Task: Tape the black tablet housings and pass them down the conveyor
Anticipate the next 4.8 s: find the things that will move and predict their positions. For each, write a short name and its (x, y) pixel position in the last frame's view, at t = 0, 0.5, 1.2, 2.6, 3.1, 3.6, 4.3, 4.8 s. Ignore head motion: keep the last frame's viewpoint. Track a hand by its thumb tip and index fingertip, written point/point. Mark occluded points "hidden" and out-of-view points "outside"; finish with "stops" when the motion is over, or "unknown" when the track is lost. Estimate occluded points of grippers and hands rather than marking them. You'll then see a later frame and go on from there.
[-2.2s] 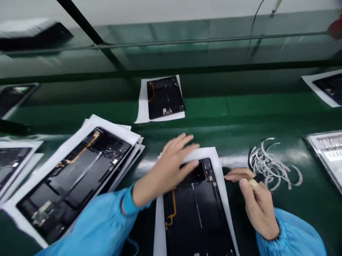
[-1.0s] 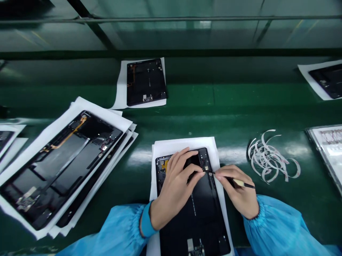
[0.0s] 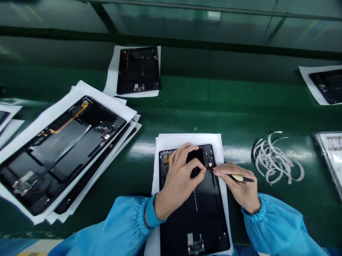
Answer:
black tweezers with tape-wrapped grip: (234, 176) (239, 175) (226, 168) outside (236, 181) (253, 213) (204, 178) (198, 174)
white tape backing strip: hidden hidden hidden (188, 217) (215, 184) hidden hidden hidden
left hand: (201, 167)/(202, 171) (201, 166)/(202, 171) outside/(202, 237) outside/(196, 228) unknown
right hand: (217, 172)/(215, 173) (221, 171)/(219, 172) (220, 168)/(208, 158) (211, 254)/(198, 221) (233, 176)/(225, 174) (238, 202)/(228, 186) (194, 179)/(192, 179) (199, 173)/(191, 174)

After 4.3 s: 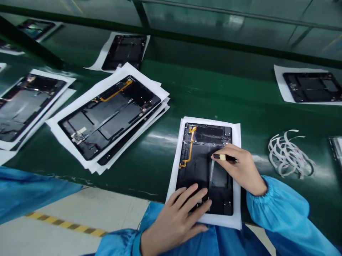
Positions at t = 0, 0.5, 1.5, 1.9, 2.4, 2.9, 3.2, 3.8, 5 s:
black tablet housing on white sheet: (205, 167) (205, 167) (205, 167) (205, 167) (205, 167) (205, 167) (205, 167) (205, 167) (201, 104)
black tweezers with tape-wrapped grip: (223, 157) (214, 157) (215, 158) (214, 159) (212, 160) (225, 158) (230, 155) (228, 146) (248, 145)
left hand: (208, 227)/(212, 204) (206, 218)/(211, 205) (206, 216)/(210, 205) (207, 215)/(210, 205) (207, 215)/(209, 204) (208, 204)/(214, 172) (211, 170)/(215, 152) (177, 165)/(174, 170) (175, 94)/(162, 84)
right hand: (215, 156)/(211, 157) (216, 156)/(208, 155) (219, 157)/(209, 154) (219, 156)/(209, 154) (218, 155)/(208, 155) (220, 151)/(222, 140) (223, 149)/(224, 141) (226, 146)/(223, 140) (244, 141)/(245, 132)

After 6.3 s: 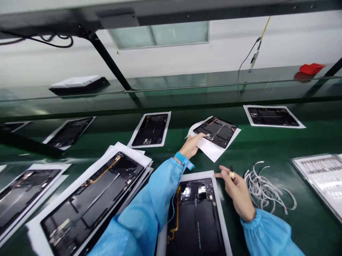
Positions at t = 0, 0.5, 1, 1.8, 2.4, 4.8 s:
black tablet housing on white sheet: (215, 132) (198, 221) (195, 229) stops
black tweezers with tape-wrapped grip: (232, 174) (229, 191) (236, 202) (230, 192) (230, 190) hidden
right hand: (222, 170)/(219, 168) (209, 193)/(211, 188) (233, 190)/(225, 197) (217, 191)/(216, 193) (216, 188)/(216, 189) unknown

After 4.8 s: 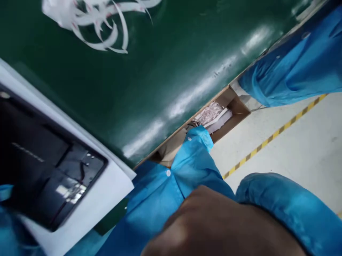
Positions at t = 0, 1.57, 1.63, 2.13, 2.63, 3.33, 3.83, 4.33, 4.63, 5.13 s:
black tablet housing on white sheet: hidden hidden hidden hidden hidden outside (33, 179) stops

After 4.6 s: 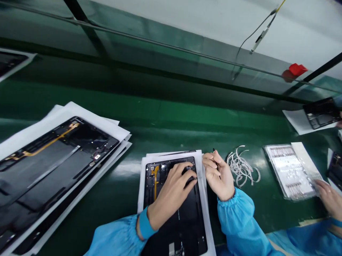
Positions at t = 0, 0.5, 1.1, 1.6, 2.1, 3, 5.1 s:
black tweezers with tape-wrapped grip: (215, 158) (218, 165) (214, 180) (210, 179) (211, 178) (215, 177) (246, 180)
left hand: (193, 180)/(196, 180) (188, 177)/(190, 181) (183, 178)/(185, 182) (184, 178)/(185, 181) (184, 178)/(185, 181) (185, 178)/(186, 178) unknown
right hand: (214, 151)/(220, 163) (211, 162)/(210, 167) (199, 179)/(199, 180) (195, 179)/(195, 180) (196, 179)/(196, 179) (205, 176)/(205, 178) (247, 177)/(242, 167)

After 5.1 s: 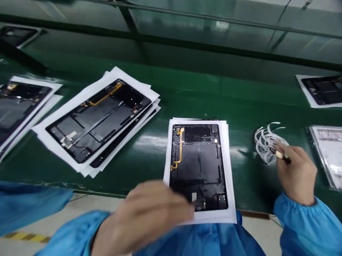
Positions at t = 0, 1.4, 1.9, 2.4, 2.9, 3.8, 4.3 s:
black tweezers with tape-wrapped grip: (280, 155) (212, 209) (212, 210) (211, 210) (210, 209) (224, 160) (218, 160)
right hand: (281, 151)/(276, 141) (214, 198)/(202, 187) (211, 199)/(201, 189) (212, 196)/(201, 190) (213, 197)/(202, 190) (221, 152)/(217, 150) (219, 152)/(217, 143)

